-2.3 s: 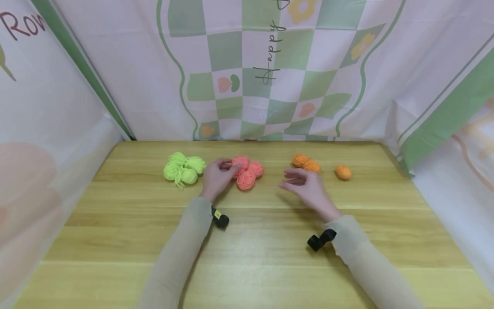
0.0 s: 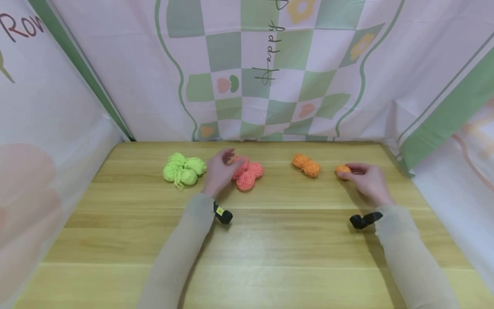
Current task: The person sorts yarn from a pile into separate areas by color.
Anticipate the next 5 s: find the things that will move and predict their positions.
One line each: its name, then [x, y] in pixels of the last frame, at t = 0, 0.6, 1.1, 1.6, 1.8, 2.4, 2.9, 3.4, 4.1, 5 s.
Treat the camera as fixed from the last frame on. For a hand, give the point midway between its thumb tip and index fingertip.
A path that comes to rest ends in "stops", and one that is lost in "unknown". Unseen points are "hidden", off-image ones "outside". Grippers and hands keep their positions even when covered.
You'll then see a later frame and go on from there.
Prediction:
pair of orange yarn balls: [306, 166] [306, 166] [306, 166] [310, 172] [311, 173] [310, 168] [293, 153] [255, 145] [217, 160] [209, 193]
left hand: [251, 154] [304, 159] [317, 163] [318, 171] [318, 172] [315, 168] [299, 155] [261, 149] [224, 165] [215, 197]

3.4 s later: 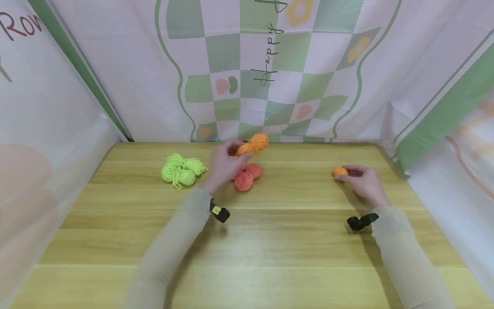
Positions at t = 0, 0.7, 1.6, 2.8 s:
pair of orange yarn balls: [253, 146] [216, 161] [208, 194] hidden
left hand: [260, 150] [222, 165] [214, 197] unknown

